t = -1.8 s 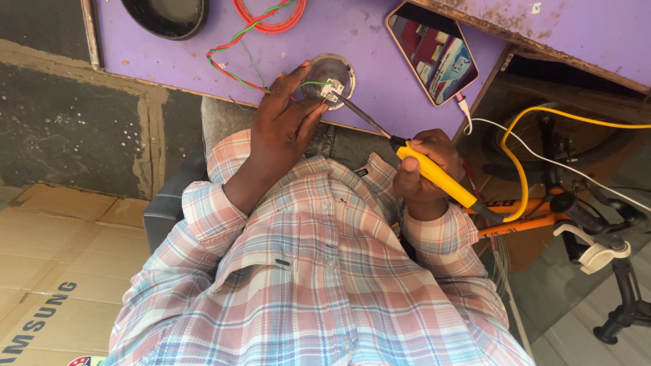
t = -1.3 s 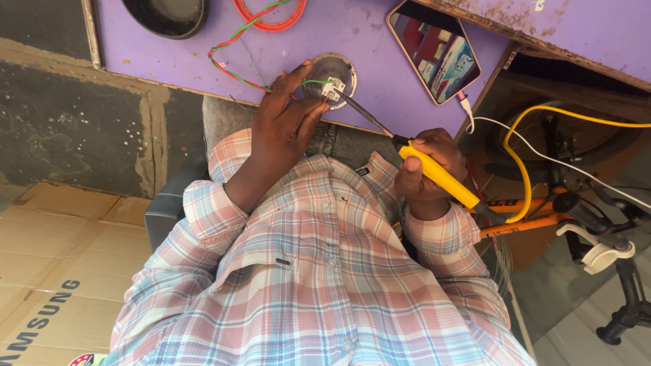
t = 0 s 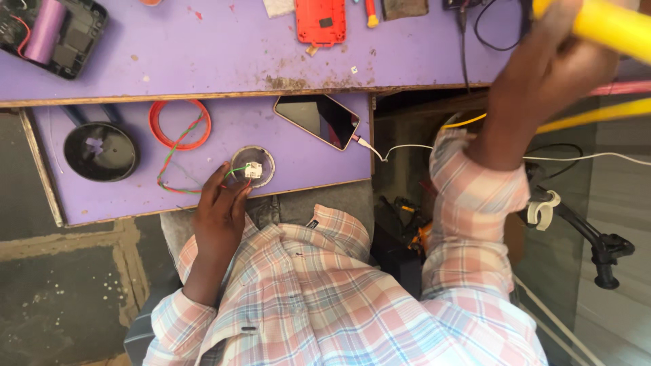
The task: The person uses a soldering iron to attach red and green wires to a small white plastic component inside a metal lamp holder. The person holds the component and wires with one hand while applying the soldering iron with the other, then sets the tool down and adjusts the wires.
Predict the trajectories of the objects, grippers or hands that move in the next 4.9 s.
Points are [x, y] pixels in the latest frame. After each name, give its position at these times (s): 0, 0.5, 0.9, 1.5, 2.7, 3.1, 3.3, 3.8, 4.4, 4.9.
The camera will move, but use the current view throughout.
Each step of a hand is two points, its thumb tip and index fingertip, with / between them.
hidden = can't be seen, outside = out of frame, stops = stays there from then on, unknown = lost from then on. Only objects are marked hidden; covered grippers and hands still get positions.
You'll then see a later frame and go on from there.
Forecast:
yellow soldering iron: [600, 20] [473, 34] [398, 42] stops
metal lamp holder with white component: [252, 167] [252, 167] [252, 167] [250, 173] [314, 193] [322, 170] [322, 180] [305, 190] [301, 175] [309, 165]
twisted red and green wires: [163, 173] [170, 173] [188, 155] [204, 172] [197, 147] [196, 147] [182, 173] [174, 161] [188, 140] [189, 145]
left hand: [248, 191]/[243, 181] [218, 183]/[207, 177] [195, 166]/[175, 148] [196, 193]/[187, 187] [19, 98]/[14, 110] [12, 95]/[21, 101] [89, 112]/[130, 126] [261, 176]/[263, 149] [261, 145]/[249, 143] [243, 138]/[241, 149]
right hand: [565, 4]/[551, 26] [482, 0]/[480, 19] [413, 50]/[446, 26] [247, 205]/[240, 160] [302, 216]/[296, 182] [303, 196]/[307, 153] [304, 199]/[303, 160] [312, 189]/[284, 182] [281, 194]/[291, 156] [282, 180]/[304, 145]

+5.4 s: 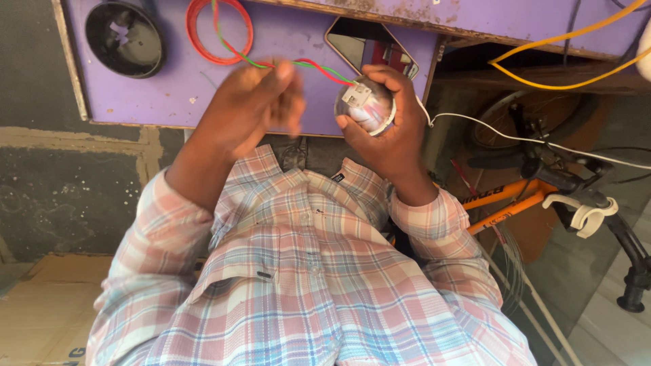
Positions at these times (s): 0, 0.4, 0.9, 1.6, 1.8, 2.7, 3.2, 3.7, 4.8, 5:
yellow soldering iron: hidden hidden outside outside outside outside outside hidden [451, 119] [447, 116]
metal lamp holder with white component: [365, 106] [350, 86] outside outside outside outside outside outside outside outside
twisted red and green wires: [249, 60] [221, 35] outside outside outside outside outside outside outside outside
left hand: [290, 78]/[295, 94] [309, 87]/[308, 52] outside outside outside outside outside outside outside outside
right hand: [340, 118]/[372, 75] [324, 101]/[360, 58] outside outside outside [514, 4]/outside outside outside [436, 111]/[452, 95] [428, 109]/[445, 91]

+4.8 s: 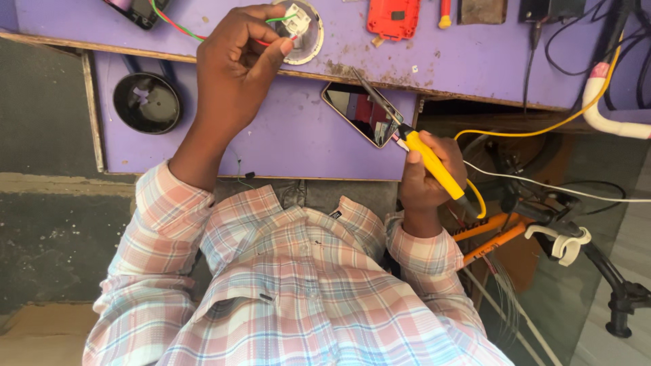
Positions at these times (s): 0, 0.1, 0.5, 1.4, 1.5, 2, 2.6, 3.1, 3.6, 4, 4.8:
yellow soldering iron: [420, 148] [416, 145] [409, 139] [395, 149] [390, 148] [360, 125] [355, 119] [359, 120] [357, 121] [350, 123] [349, 123]
twisted red and green wires: [188, 34] [187, 31] [190, 30] [264, 29] stops
right hand: [413, 149]/[425, 136] [407, 147]/[419, 133] [399, 140]/[411, 129] [400, 154]/[417, 132] [396, 156]/[414, 132] [368, 125]/[384, 101] [365, 119]/[381, 93] [367, 121]/[383, 95] [363, 123]/[380, 96] [360, 121]/[373, 96] [360, 119]/[376, 95]

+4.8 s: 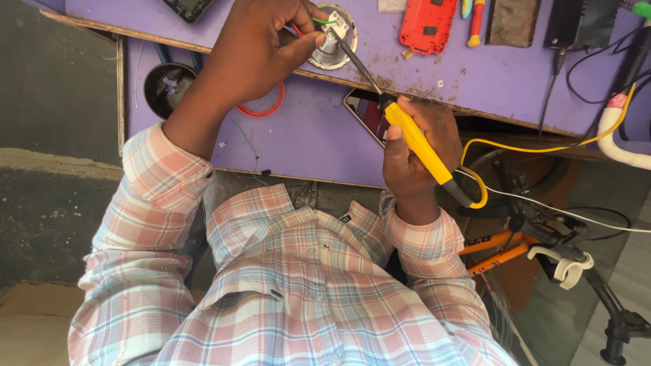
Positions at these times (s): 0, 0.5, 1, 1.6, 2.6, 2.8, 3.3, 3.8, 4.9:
yellow soldering iron: [405, 124] [412, 124] [408, 120] [409, 120] [413, 121] [412, 121] [415, 122] [415, 123] [522, 143]
right hand: [388, 123]/[405, 100] [394, 123]/[409, 101] [392, 120]/[406, 100] [392, 119]/[406, 99] [393, 119]/[406, 99] [393, 117]/[405, 99] [394, 121]/[407, 101] [392, 120]/[405, 100] [515, 152]/[529, 139]

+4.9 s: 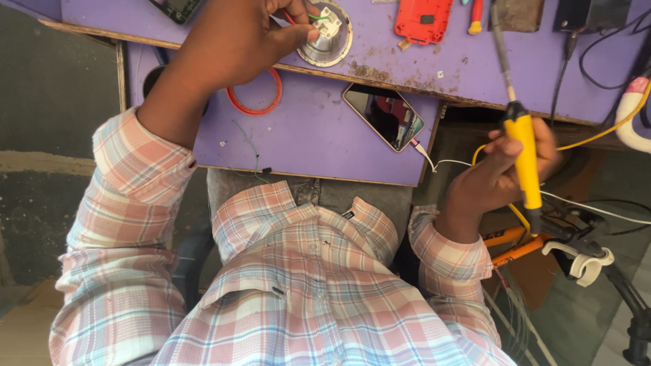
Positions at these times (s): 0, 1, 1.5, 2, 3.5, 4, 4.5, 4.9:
yellow soldering iron: [521, 134] [596, 175] outside hidden [585, 87] stops
metal lamp holder with white component: [324, 35] [325, 38] [363, 35] [337, 42] [334, 138] stops
twisted red and green wires: [290, 17] [288, 20] [291, 17] [286, 23] hidden hidden [258, 61] outside
right hand: [516, 144]/[532, 130] [607, 200]/[601, 166] outside outside [361, 312]/[370, 312] [374, 184]/[385, 173] [368, 56]/[360, 42] outside

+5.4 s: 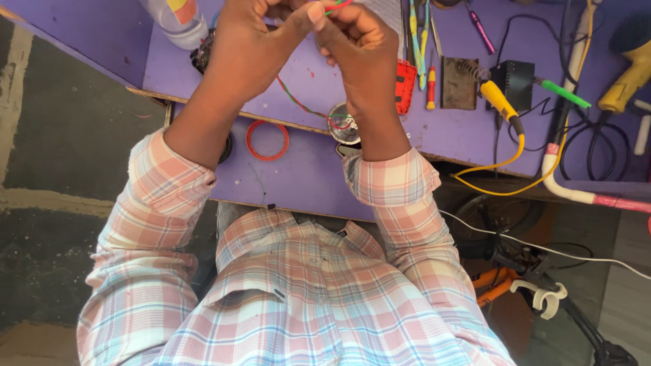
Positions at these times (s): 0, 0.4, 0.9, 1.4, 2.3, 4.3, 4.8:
twisted red and green wires: [285, 87] [280, 89] [276, 67] [271, 76] [283, 96] hidden hidden
left hand: [318, 14]/[316, 11] [314, 12]/[304, 8] [299, 11]/[297, 15] [294, 15]/[297, 21] [304, 7]/[310, 28] unknown
right hand: [319, 20]/[319, 17] [312, 22]/[304, 13] [311, 14]/[307, 8] [312, 16]/[309, 15] [319, 13]/[325, 10] unknown

